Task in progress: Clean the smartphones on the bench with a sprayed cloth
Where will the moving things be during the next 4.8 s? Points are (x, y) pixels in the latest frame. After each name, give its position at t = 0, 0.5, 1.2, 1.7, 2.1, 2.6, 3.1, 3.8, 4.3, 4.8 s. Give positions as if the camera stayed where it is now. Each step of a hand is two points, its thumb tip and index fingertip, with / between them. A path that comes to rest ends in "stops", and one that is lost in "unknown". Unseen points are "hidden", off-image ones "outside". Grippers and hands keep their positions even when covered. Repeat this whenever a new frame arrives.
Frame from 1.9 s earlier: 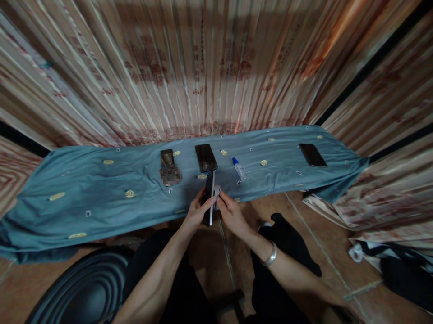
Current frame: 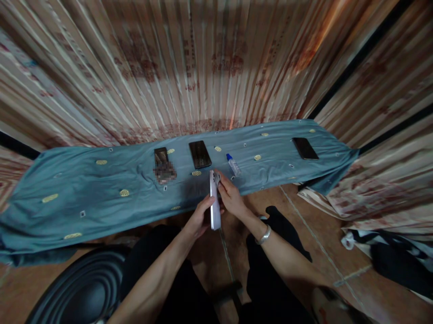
white-backed smartphone: (214, 201) (217, 197) (220, 200) (217, 198) (205, 186) (200, 184) (198, 186) (210, 195) (222, 207) (224, 211)
small grey cleaning cloth: (217, 179) (219, 180) (222, 181) (217, 190) (212, 200) (211, 206) (216, 203) (221, 201) (228, 190) (230, 187)
left hand: (216, 197)/(220, 193) (218, 193)/(220, 193) (217, 193)/(222, 195) (215, 191)/(222, 189) (205, 182)/(211, 188) (202, 182)/(207, 186) (193, 180)/(202, 182) (212, 196)/(215, 195) (227, 211)/(219, 194) (229, 212)/(228, 208)
right hand: (219, 183)/(213, 170) (220, 184)/(214, 174) (225, 186)/(215, 176) (222, 193)/(211, 183) (217, 202)/(205, 195) (214, 209)/(208, 201) (219, 207)/(211, 201) (219, 197)/(217, 197) (227, 185)/(224, 184) (230, 183)/(223, 181)

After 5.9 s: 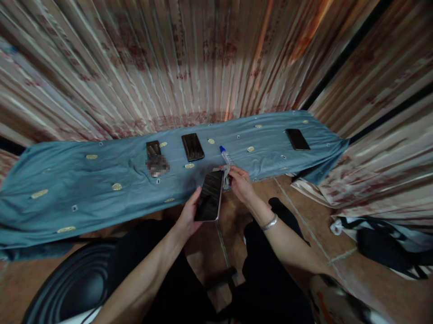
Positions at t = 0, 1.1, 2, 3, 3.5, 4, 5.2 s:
white-backed smartphone: (210, 195) (188, 180) (203, 199) (180, 186) (187, 185) (196, 201) (187, 175)
small grey cleaning cloth: (225, 176) (202, 193) (202, 172) (185, 196) (185, 191) (198, 173) (198, 183)
left hand: (203, 188)/(213, 188) (177, 175)/(189, 170) (194, 184)/(203, 177) (162, 181)/(178, 171) (168, 184)/(190, 179) (189, 188)/(198, 183) (177, 171)/(181, 167)
right hand: (226, 169)/(223, 169) (207, 196)/(197, 189) (197, 195)/(193, 176) (181, 233)/(175, 204) (192, 210)/(175, 200) (199, 189)/(186, 182) (194, 177)/(192, 181)

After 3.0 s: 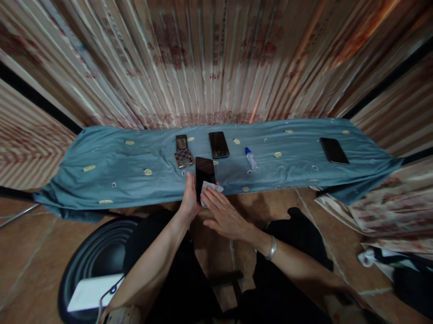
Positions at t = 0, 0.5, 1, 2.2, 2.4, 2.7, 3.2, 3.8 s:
white-backed smartphone: (206, 179) (212, 180) (219, 197) (213, 170) (208, 167) (210, 166) (209, 164) (215, 166)
small grey cleaning cloth: (209, 190) (210, 185) (224, 169) (222, 179) (218, 188) (222, 186) (223, 181) (215, 181)
left hand: (190, 172)/(205, 165) (195, 175)/(215, 174) (214, 183)/(222, 179) (205, 165)/(208, 161) (199, 161)/(203, 158) (199, 160)/(210, 156) (201, 161)/(207, 155) (205, 161)/(216, 160)
right hand: (202, 224)/(199, 196) (215, 205)/(200, 191) (223, 185)/(211, 176) (220, 173)/(216, 176) (218, 179)/(213, 184) (223, 184)/(223, 190) (222, 181)/(226, 185) (212, 188)/(215, 192)

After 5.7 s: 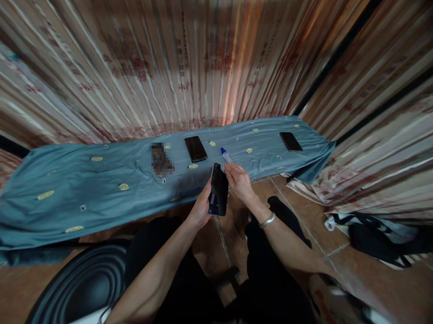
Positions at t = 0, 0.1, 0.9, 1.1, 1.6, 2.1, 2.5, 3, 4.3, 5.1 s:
white-backed smartphone: (219, 190) (217, 190) (215, 195) (216, 195) (209, 178) (202, 178) (198, 175) (197, 175) (213, 188) (217, 186)
small grey cleaning cloth: (223, 169) (220, 169) (211, 172) (212, 172) (202, 187) (200, 193) (200, 192) (206, 190) (207, 179) (228, 175)
left hand: (211, 182)/(216, 175) (210, 182)/(215, 174) (208, 180)/(216, 172) (208, 180)/(218, 173) (194, 174)/(209, 172) (184, 172)/(201, 165) (178, 170)/(197, 166) (181, 170)/(196, 168) (202, 178)/(213, 172) (214, 180)/(216, 172)
right hand: (226, 172)/(219, 166) (223, 175)/(216, 168) (218, 180)/(209, 167) (217, 180)/(210, 167) (207, 197)/(198, 182) (204, 209)/(194, 193) (209, 204)/(195, 192) (213, 195)/(203, 184) (214, 191)/(202, 178) (226, 168)/(221, 168)

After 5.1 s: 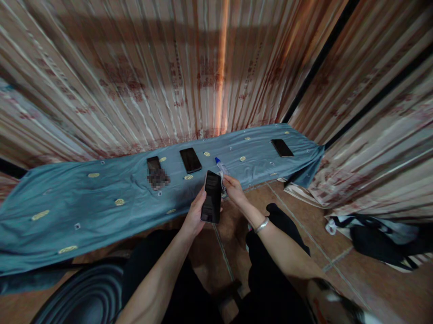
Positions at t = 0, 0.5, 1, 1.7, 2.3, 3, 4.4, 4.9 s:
white-backed smartphone: (212, 196) (210, 195) (208, 195) (205, 196) (215, 203) (202, 192) (204, 195) (210, 200)
small grey cleaning cloth: (223, 184) (221, 189) (208, 212) (221, 180) (213, 180) (194, 206) (212, 183) (214, 180)
right hand: (220, 178)/(216, 177) (216, 182)/(215, 185) (204, 204)/(205, 211) (223, 183)/(217, 180) (218, 183)/(210, 177) (196, 209)/(191, 206) (216, 185)/(209, 179) (217, 183)/(210, 177)

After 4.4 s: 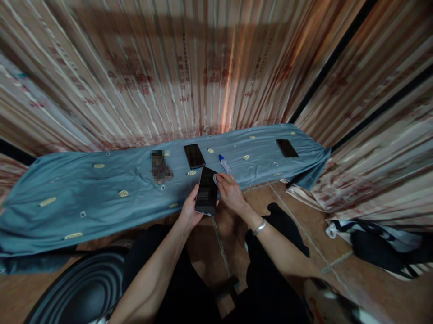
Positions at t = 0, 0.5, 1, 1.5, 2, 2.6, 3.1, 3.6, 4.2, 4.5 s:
white-backed smartphone: (207, 191) (212, 196) (212, 202) (211, 196) (216, 202) (213, 193) (210, 189) (199, 186) stops
small grey cleaning cloth: (215, 179) (218, 176) (210, 182) (204, 193) (217, 176) (227, 183) (222, 187) (210, 209) (207, 198) (201, 202)
left hand: (199, 186)/(208, 182) (206, 189)/(214, 189) (202, 186)/(216, 185) (198, 186)/(213, 183) (214, 190)/(218, 185) (208, 187)/(211, 179) (205, 183)/(208, 176) (191, 180)/(198, 175) (186, 180)/(196, 176) (184, 180)/(200, 179)
right hand: (219, 182)/(212, 175) (221, 180)/(213, 173) (216, 186)/(206, 181) (210, 198)/(199, 192) (222, 178)/(213, 173) (223, 175)/(221, 177) (217, 179)/(218, 183) (207, 199)/(210, 204) (210, 201)/(203, 197) (205, 205)/(195, 200)

